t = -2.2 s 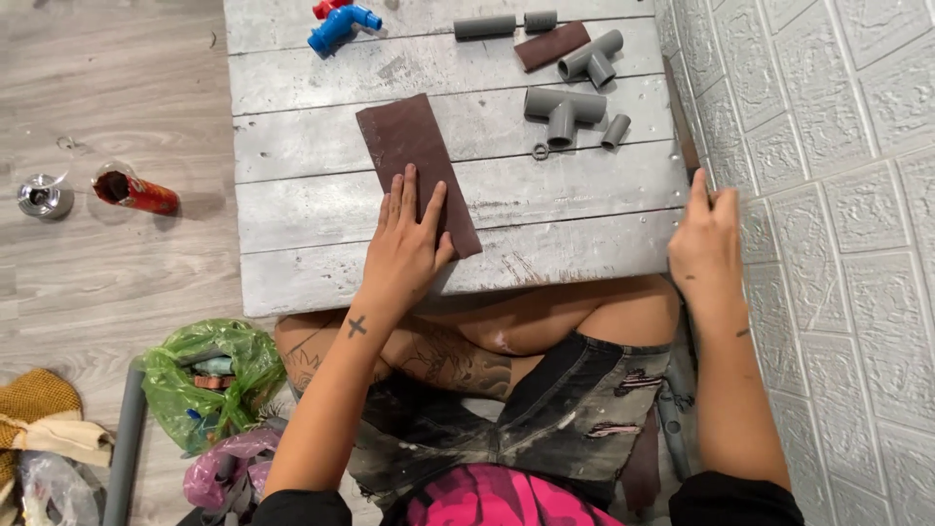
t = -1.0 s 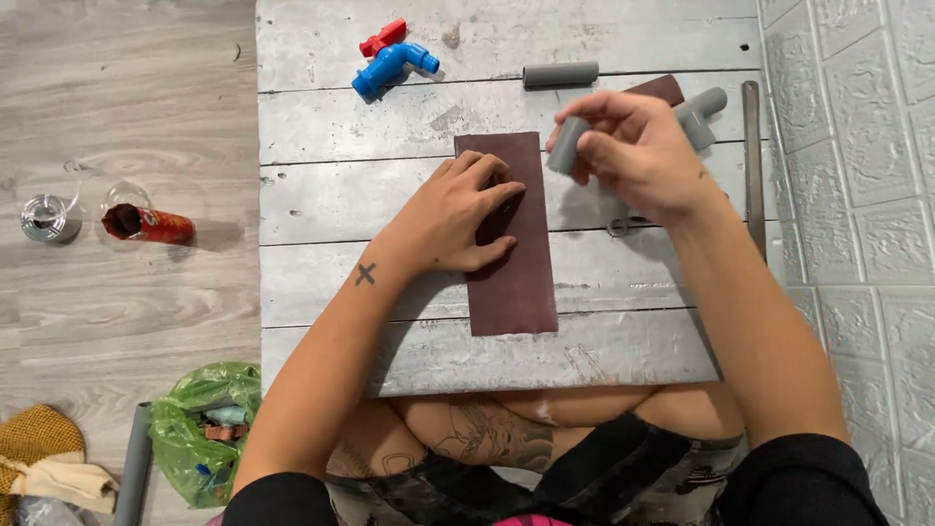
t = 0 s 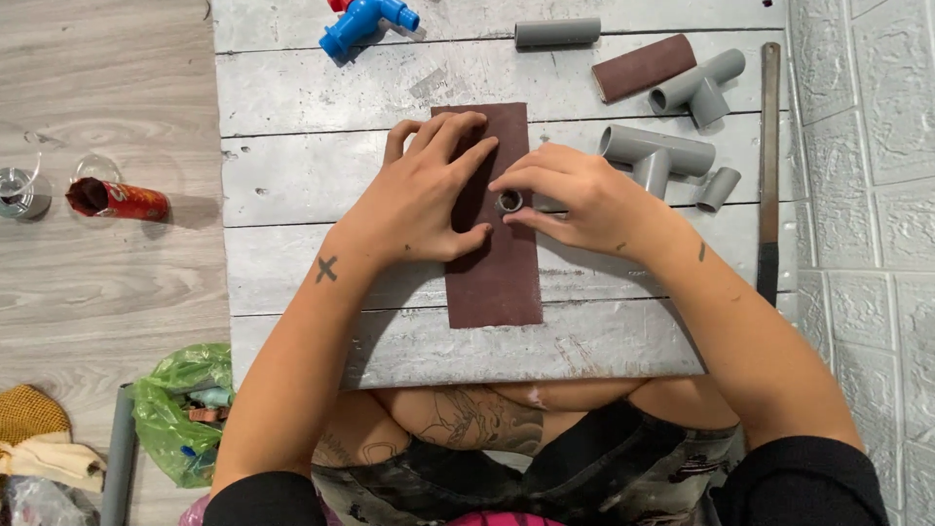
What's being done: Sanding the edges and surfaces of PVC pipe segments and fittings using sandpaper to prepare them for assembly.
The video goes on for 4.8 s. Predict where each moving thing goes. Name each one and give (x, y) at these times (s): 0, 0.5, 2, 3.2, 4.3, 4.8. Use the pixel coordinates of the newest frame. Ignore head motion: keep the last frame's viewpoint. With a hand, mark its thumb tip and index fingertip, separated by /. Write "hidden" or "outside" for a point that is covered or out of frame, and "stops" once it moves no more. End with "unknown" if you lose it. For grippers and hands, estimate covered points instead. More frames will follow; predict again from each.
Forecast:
short gray PVC pipe segment: (510, 200) (505, 210) (580, 200) stops
short gray PVC pipe segment: (719, 187) (719, 187) (656, 230) hidden hidden hidden
left hand: (481, 231)/(489, 142) (484, 245)/(486, 129) (485, 245)/(487, 130) (471, 275)/(486, 130) (474, 282)/(483, 130) (494, 261)/(481, 130)
right hand: (506, 213)/(496, 185) (512, 226)/(498, 203) (657, 262)/(666, 195) (490, 236)/(475, 223) (480, 259)/(471, 241) (570, 202)/(596, 188)

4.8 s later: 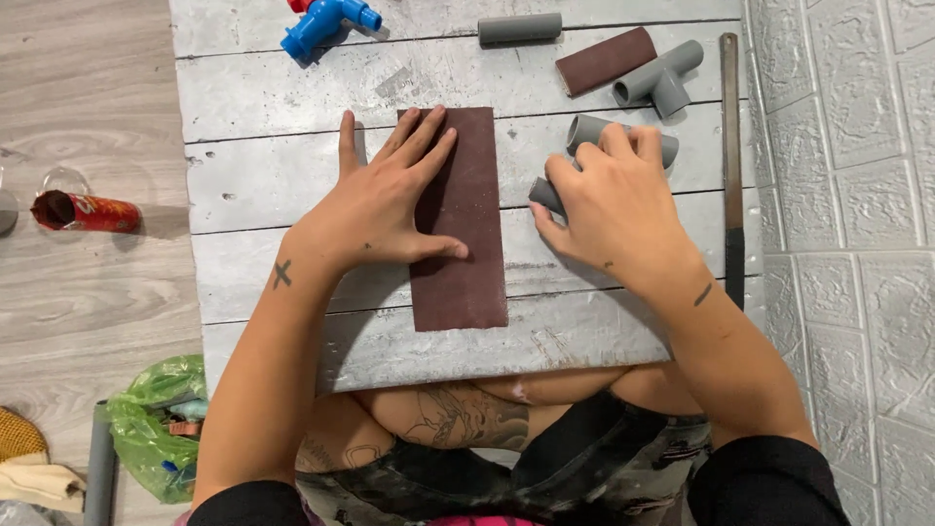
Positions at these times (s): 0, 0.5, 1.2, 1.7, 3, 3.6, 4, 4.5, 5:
short gray PVC pipe segment: (548, 194) (500, 192) (492, 185) (491, 172) (499, 197) stops
short gray PVC pipe segment: hidden (559, 203) (540, 186) (547, 168) (530, 201) (529, 211) stops
left hand: (469, 262)/(451, 133) (495, 225)/(494, 183) (487, 188)/(493, 158) (483, 188)/(492, 132) (487, 193)/(494, 133) (477, 199)/(491, 139) (491, 217)/(497, 145) stops
right hand: (541, 200)/(565, 185) (496, 215)/(499, 191) (531, 219)/(506, 161) (529, 195)/(521, 128) (510, 207)/(533, 147) (505, 219)/(532, 158) (505, 220)/(530, 152) (505, 229)/(545, 131) (503, 230)/(547, 123)

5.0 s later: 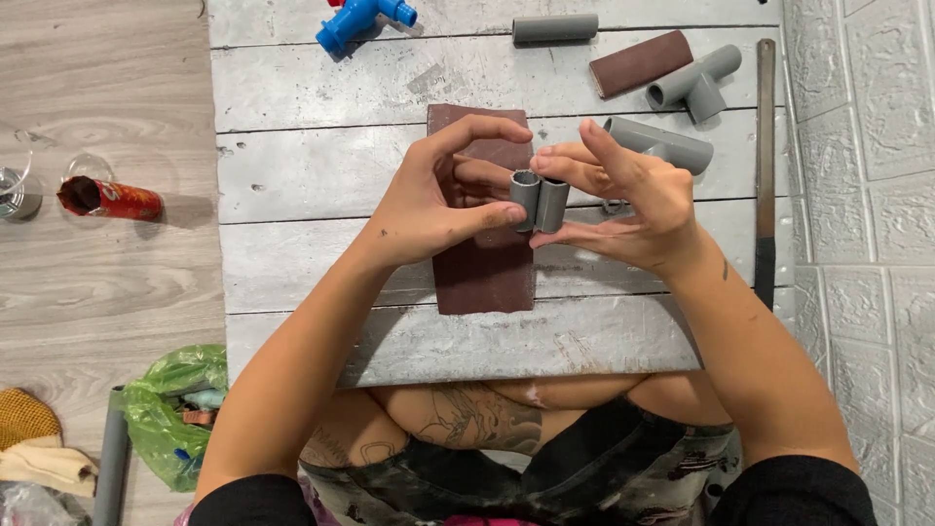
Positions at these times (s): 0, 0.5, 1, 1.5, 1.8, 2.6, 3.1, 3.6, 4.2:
short gray PVC pipe segment: (523, 199) (521, 183) (523, 188) (509, 206) (502, 214) (510, 199) (502, 219) (485, 202) (504, 202)
short gray PVC pipe segment: (551, 205) (579, 177) (590, 168) (601, 159) stops
left hand: (516, 213)/(522, 135) (519, 217)/(523, 146) (504, 218)/(512, 142) (484, 257)/(480, 138) (486, 268)/(478, 126) (490, 271)/(481, 128) (493, 272)/(483, 125) (492, 270)/(480, 127) (494, 273)/(471, 122)
right hand: (526, 226)/(580, 118) (569, 192)/(535, 134) (529, 204)/(530, 170) (515, 219)/(476, 202) (507, 228)/(477, 203) (515, 208)/(500, 193) (511, 225)/(497, 208) (494, 211)/(480, 195) (507, 210)/(495, 194)

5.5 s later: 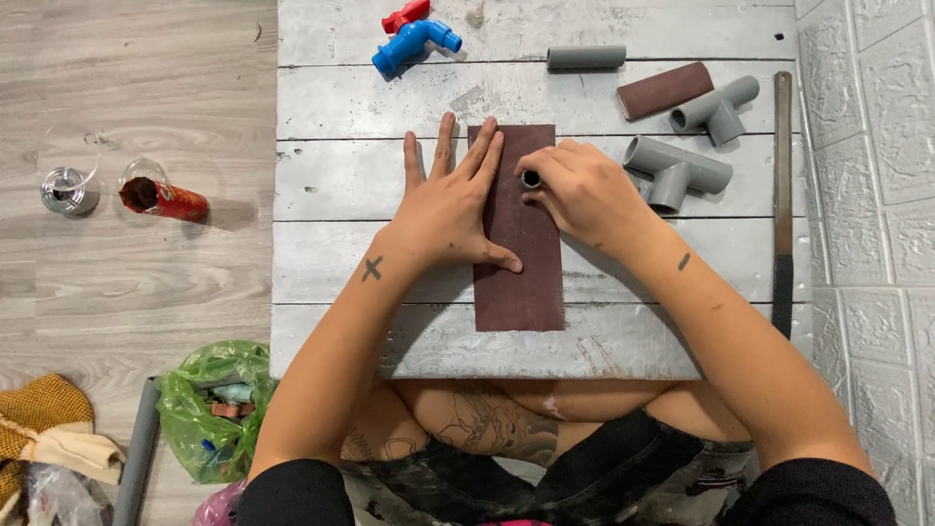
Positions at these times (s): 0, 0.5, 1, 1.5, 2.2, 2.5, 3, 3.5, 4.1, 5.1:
short gray PVC pipe segment: (530, 178) (527, 203) (512, 192) (535, 187) (535, 185) (523, 185) (529, 205) (520, 194) (525, 210) (525, 213)
right hand: (521, 197)/(521, 172) (514, 213)/(516, 190) (508, 203)/(504, 183) (530, 202)/(527, 183) (533, 203)/(528, 180) (525, 205)/(517, 183) (529, 216)/(522, 197) (523, 212)/(515, 191) (528, 220)/(523, 200) (532, 221)/(521, 202)

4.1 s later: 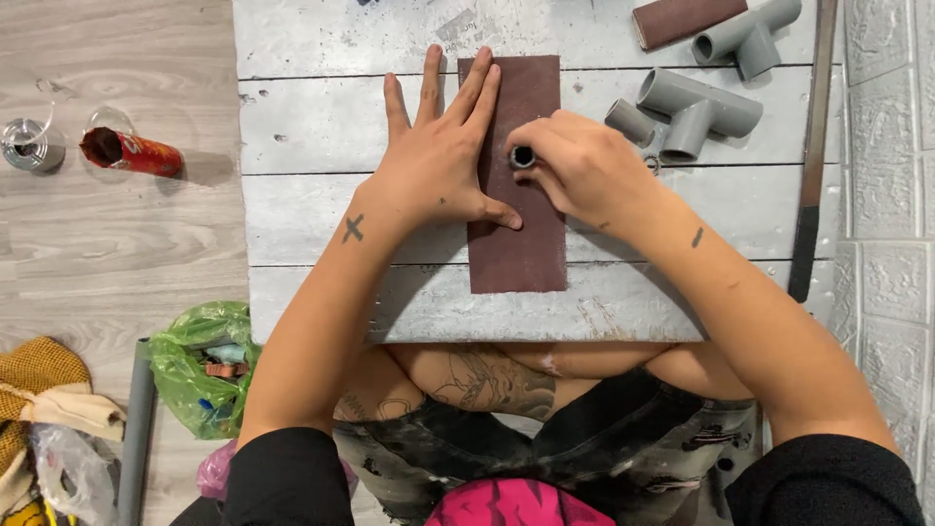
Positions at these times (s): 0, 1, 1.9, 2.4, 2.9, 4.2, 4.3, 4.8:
short gray PVC pipe segment: (522, 155) (523, 158) (534, 125) (523, 131) (517, 117) (527, 154) (518, 145) (506, 117)
right hand: (526, 166)/(519, 143) (530, 167)/(517, 145) (532, 143)/(529, 116) (525, 150)/(518, 124) (518, 135)/(512, 105) (531, 165)/(521, 143) (526, 157)/(514, 133) (521, 138)/(508, 111)

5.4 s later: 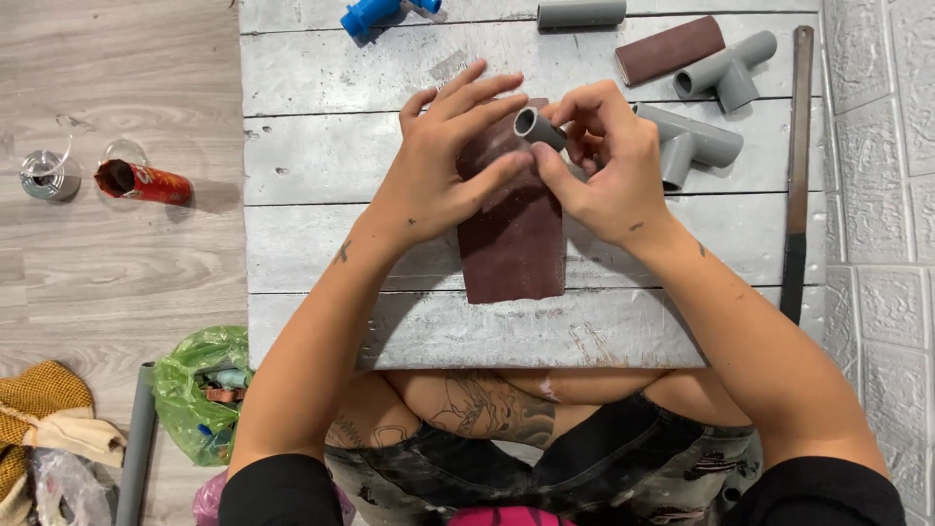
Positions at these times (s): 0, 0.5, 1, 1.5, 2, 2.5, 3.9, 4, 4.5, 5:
short gray PVC pipe segment: (541, 130) (533, 143) (589, 312) (575, 188) (517, 81) (523, 87) (502, 67) stops
small maroon sanding block: (669, 50) (669, 50) (659, 38) (634, 46) (565, 56) (549, 75) (552, 75) (551, 81) (545, 85) (544, 99)
left hand: (527, 171)/(530, 108) (530, 175)/(540, 141) (579, 321)/(601, 293) (567, 216)/(597, 175) (518, 103)/(504, 68) (515, 105)/(504, 82) (521, 96)/(502, 43) (522, 97)/(508, 57) (519, 96)/(520, 42) (519, 97)/(518, 45)
right hand: (539, 151)/(560, 122) (553, 146)/(555, 130) (648, 55)/(677, 22) (642, 63)/(655, 24) (581, 86)/(576, 28) (553, 115)/(550, 40) (565, 118)/(558, 32) (549, 128)/(548, 43) (538, 141)/(549, 49) (539, 140)/(545, 41)

